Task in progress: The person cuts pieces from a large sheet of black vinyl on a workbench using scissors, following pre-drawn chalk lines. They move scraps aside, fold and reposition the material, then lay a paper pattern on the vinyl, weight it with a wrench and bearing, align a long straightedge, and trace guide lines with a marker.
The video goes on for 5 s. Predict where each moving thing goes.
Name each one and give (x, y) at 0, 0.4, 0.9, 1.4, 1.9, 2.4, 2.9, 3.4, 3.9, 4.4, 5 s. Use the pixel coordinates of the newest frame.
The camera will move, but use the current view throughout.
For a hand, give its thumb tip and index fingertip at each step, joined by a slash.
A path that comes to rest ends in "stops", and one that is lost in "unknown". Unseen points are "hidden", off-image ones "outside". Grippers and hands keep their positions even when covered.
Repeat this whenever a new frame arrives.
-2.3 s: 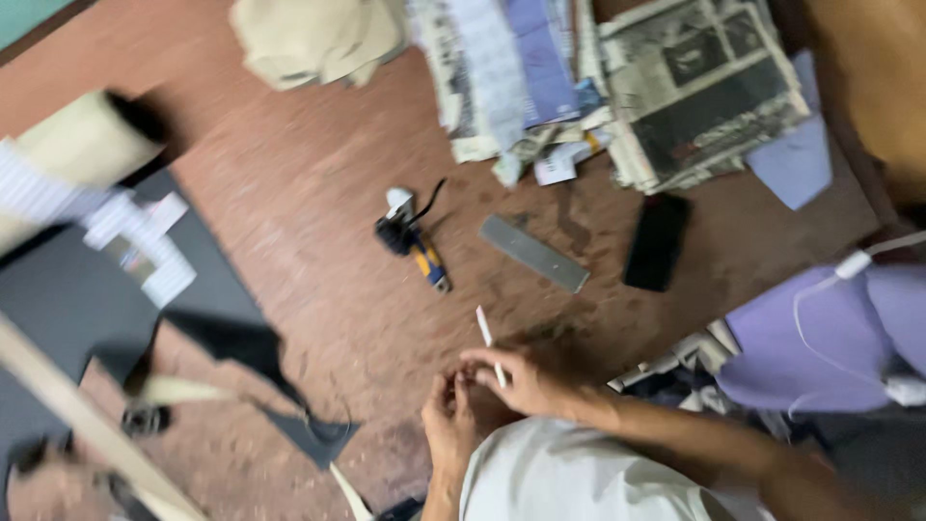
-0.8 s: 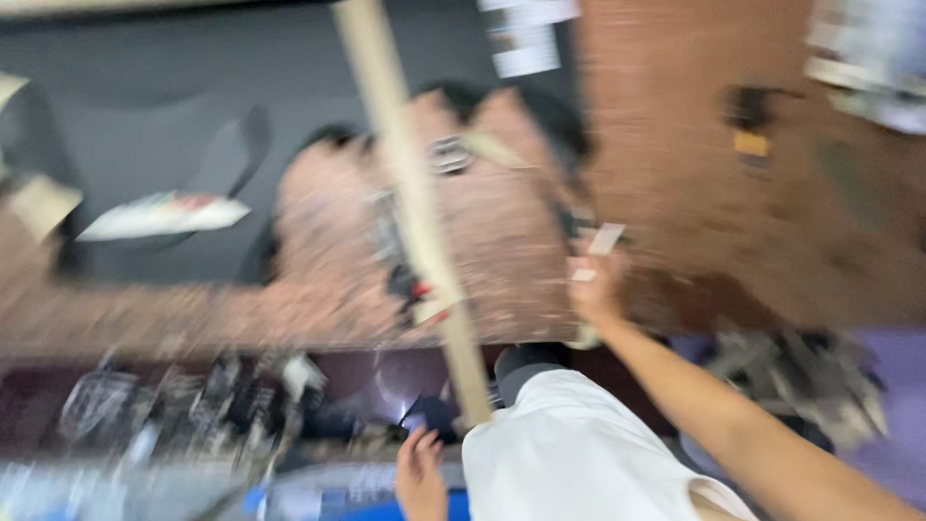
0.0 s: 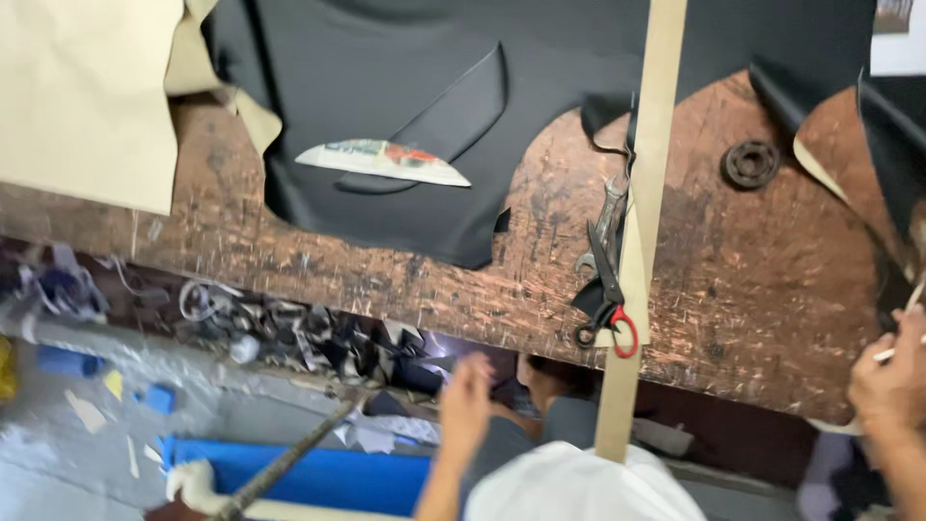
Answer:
white marking pen: (904, 316) hidden hidden hidden (542, 305) (339, 239) (350, 255) (338, 217) (326, 225) (146, 95) outside
large black vinyl sheet: (449, 72) (449, 72) (449, 72) (449, 72) (449, 72) (449, 72) (345, 32) outside stops
large cream sheet: (80, 94) (80, 94) outside outside outside stops
beige-backed angular vinyl piece: (188, 61) (188, 61) (188, 61) (188, 61) (148, 73) (354, 256) (374, 256) (374, 259) (376, 258) (339, 206) (409, 138)
left hand: (481, 371)/(483, 360) (350, 277)/(352, 265) (138, 141)/(112, 115) outside (80, 33)/(81, 18) (195, 56)/(180, 18) (180, 43)/(175, 36) (57, 154)/(55, 153) (226, 264)/(231, 193) (179, 205)/(201, 185) (95, 66)/(81, 51)
right hand: (878, 347)/(889, 325) (789, 316)/(809, 298) (615, 253)/(635, 242) (545, 242)/(567, 235) (526, 255)/(546, 252) (311, 239)/(338, 220) (310, 263)/(341, 243) (306, 238)/(323, 208) (293, 236)/(307, 224) (126, 131)/(121, 113) (162, 42)/(157, 22)

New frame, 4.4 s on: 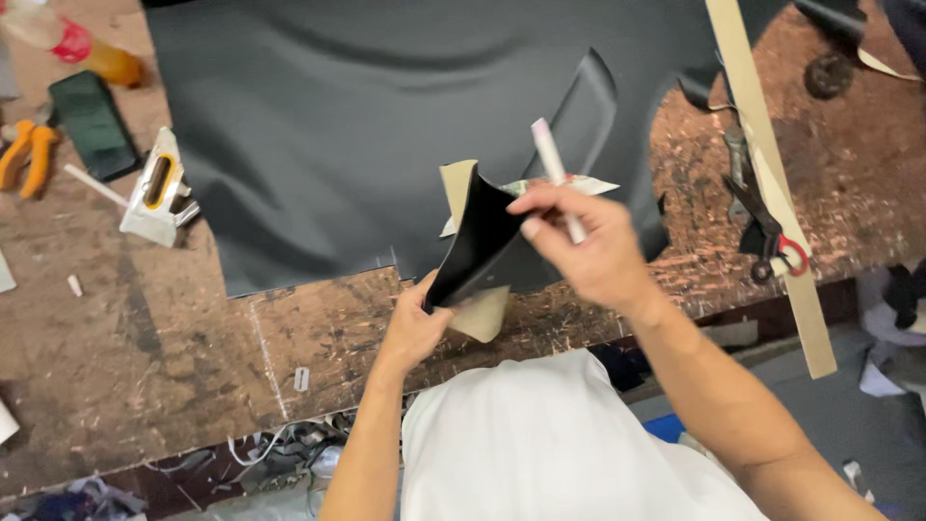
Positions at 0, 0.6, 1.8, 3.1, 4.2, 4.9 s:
white marking pen: (557, 179) (681, 54) (539, 117) outside hidden outside
large black vinyl sheet: (420, 101) (420, 101) (420, 101) (619, 39) (615, 85) (577, 104)
beige-backed angular vinyl piece: (475, 249) (571, 151) (286, 206) stops
long tan straightedge: (768, 174) (768, 174) (768, 174) (767, 20) outside outside
left hand: (463, 298)/(463, 271) (226, 210)/(203, 201) (235, 300)/(199, 292) (533, 257)/(531, 264) (584, 247)/(576, 268) unknown
right hand: (527, 227)/(516, 211) (626, 114)/(626, 95) (515, 154)/(503, 138) outside outside outside

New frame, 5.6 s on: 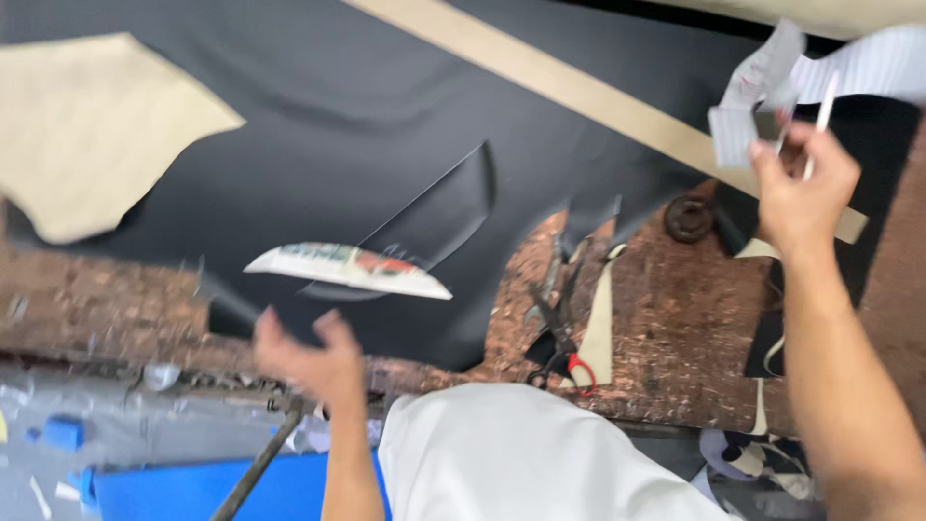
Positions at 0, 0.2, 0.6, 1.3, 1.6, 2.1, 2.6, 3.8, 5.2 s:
white marking pen: (820, 123) (686, 248) (592, 383) (460, 389) (249, 391) (326, 362) hidden (468, 458) (436, 359)
U-shaped paper pattern: (789, 84) (665, 153) (511, 298) (388, 333) (278, 327) (211, 288) (222, 334) (280, 307) (339, 284)
curved newspaper pattern: (349, 269) (353, 267) (303, 178) (264, 115) stops
curved black vinyl piece: (431, 220) (431, 220) (408, 153) (374, 166) stops
left hand: (336, 321)/(277, 317) (411, 304)/(364, 253) (355, 211)/(318, 162) (365, 378)/(398, 339) (316, 308)/(337, 276) (238, 282)/(270, 274) (239, 312)/(302, 298) (240, 340)/(225, 323) (302, 360)/(311, 319)
right hand: (757, 151)/(772, 130) (644, 270)/(657, 251) (557, 397)/(569, 378) (454, 381)/(469, 351) (308, 371)/(321, 320) (341, 349)/(339, 341) (318, 382)/(292, 346) (446, 442)/(462, 425) (412, 346)/(426, 339)

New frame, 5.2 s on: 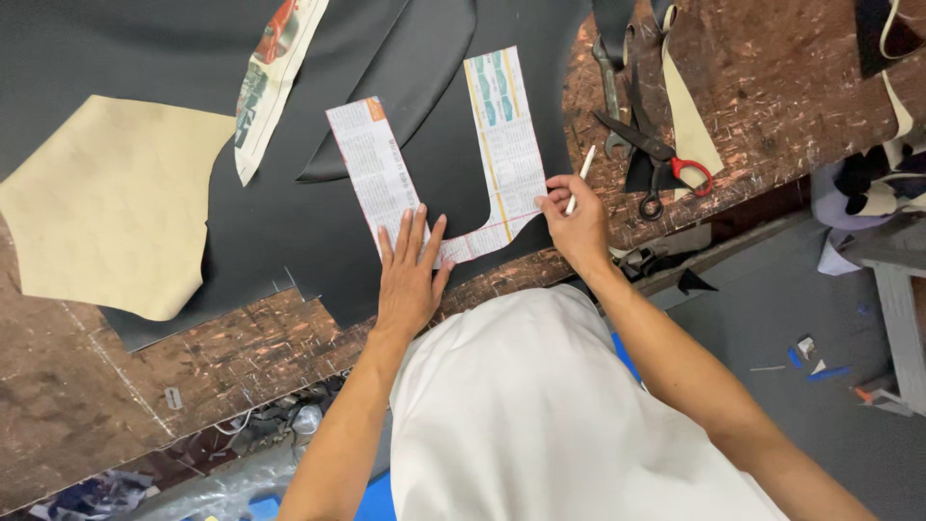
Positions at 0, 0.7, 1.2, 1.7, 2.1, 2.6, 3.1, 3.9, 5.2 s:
white marking pen: (580, 179) outside outside outside (654, 108) (656, 192) (610, 125) (702, 108) (702, 108)
large black vinyl sheet: (333, 101) (333, 101) (274, 36) (307, 54) (316, 54) (316, 54) (316, 54) (316, 54) (320, 148)
U-shaped paper pattern: (441, 181) (437, 151) (437, 151) (437, 151) (437, 151) (437, 151) (427, 148) (454, 160) (461, 162)
curved newspaper pattern: (275, 75) (275, 75) (275, 75) (275, 75) (275, 75) outside (243, 128) stops
curved black vinyl piece: (402, 75) (402, 75) (402, 75) (402, 75) (402, 75) (397, 26) (260, 63) stops
left hand: (452, 264)/(441, 216) (137, 303)/(99, 327) (122, 291)/(136, 305) (136, 307)/(144, 319) (245, 219)/(171, 216) (275, 58)/(254, 60) (424, 205)/(423, 161) (523, 263)/(509, 213) (434, 237)/(429, 240)
right hand: (540, 201)/(549, 187) outside outside outside (616, 127)/(617, 101) (620, 207)/(623, 184) (610, 168)/(589, 136) (541, 229)/(543, 191) (487, 290)/(475, 256)

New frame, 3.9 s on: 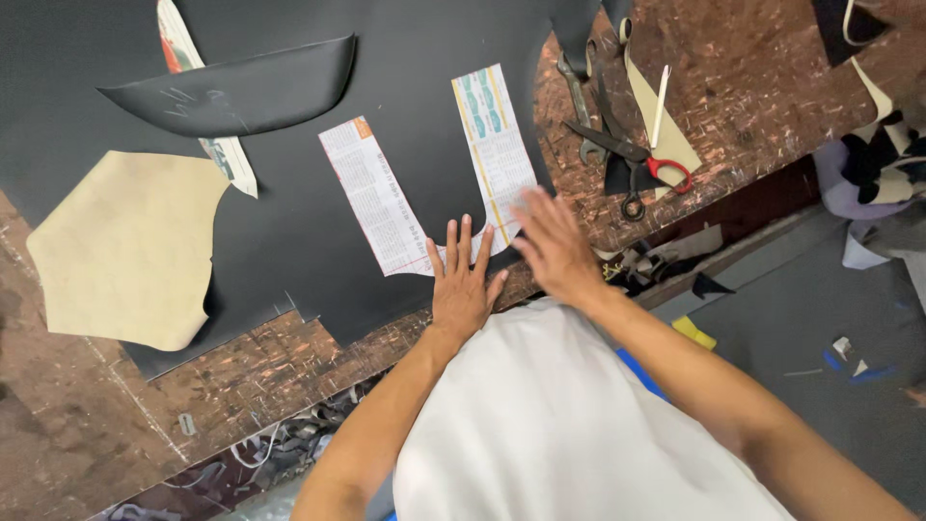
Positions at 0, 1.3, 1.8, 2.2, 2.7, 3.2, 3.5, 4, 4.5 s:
large black vinyl sheet: (304, 116) (309, 182) (322, 195) (324, 185) stops
U-shaped paper pattern: (434, 181) (434, 185) (433, 197) (433, 194) (441, 192) (448, 195) (446, 197) (445, 192) (440, 183)
left hand: (507, 274)/(488, 226) (414, 253)/(410, 257) (439, 287)/(435, 281) (472, 260)/(470, 225) (474, 268)/(481, 233) (487, 260)/(483, 223) (492, 269)/(497, 210) (482, 276)/(494, 202) (493, 261)/(503, 201)
right hand: (519, 238)/(517, 202) (471, 301)/(457, 269) (470, 306)/(466, 306) (577, 243)/(585, 211) (552, 249)/(554, 219) (493, 280)/(495, 231) (495, 280)/(501, 229) (506, 269)/(504, 226) (503, 266)/(500, 222)

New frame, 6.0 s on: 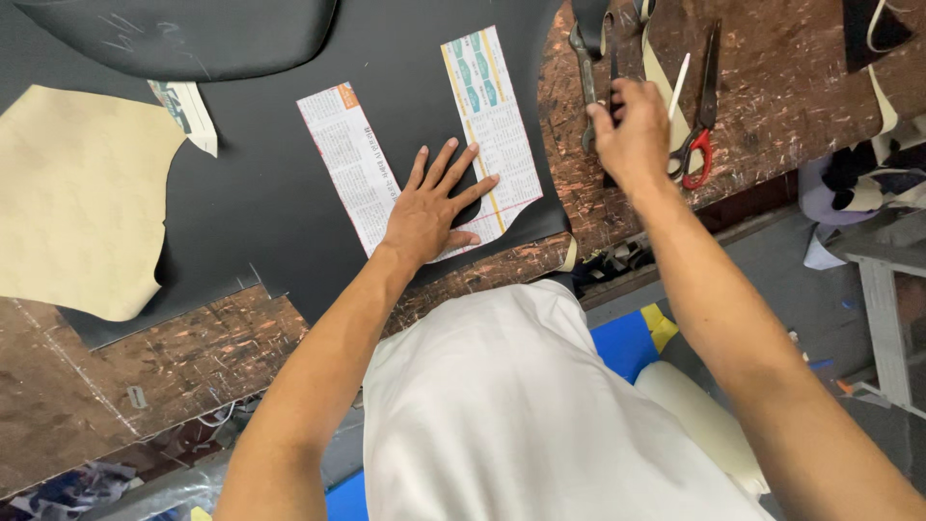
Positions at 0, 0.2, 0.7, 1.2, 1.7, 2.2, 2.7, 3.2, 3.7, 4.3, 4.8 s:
steel wrench: (587, 87) (584, 80) (495, 132) (494, 118) stops
round metal bearing: hidden hidden hidden outside outside outside outside (413, 224) (371, 203) (360, 213) (360, 213)
left hand: (476, 249)/(499, 178) (477, 248)/(499, 176) (477, 249)/(494, 172) (476, 238)/(482, 180) (484, 231)/(469, 222) (495, 213)/(440, 215) (520, 207)/(426, 219) (521, 207)/(424, 221) (513, 206)/(412, 225) (424, 262)/(418, 240) (433, 289)/(442, 253)
right hand: (598, 113)/(617, 93) (584, 109)/(600, 95) (506, 161)/(519, 146) (530, 109)/(535, 100) outside outside outside (442, 227)/(384, 184) (418, 202)/(362, 158) (582, 172)/(570, 142) (549, 259)/(532, 229)

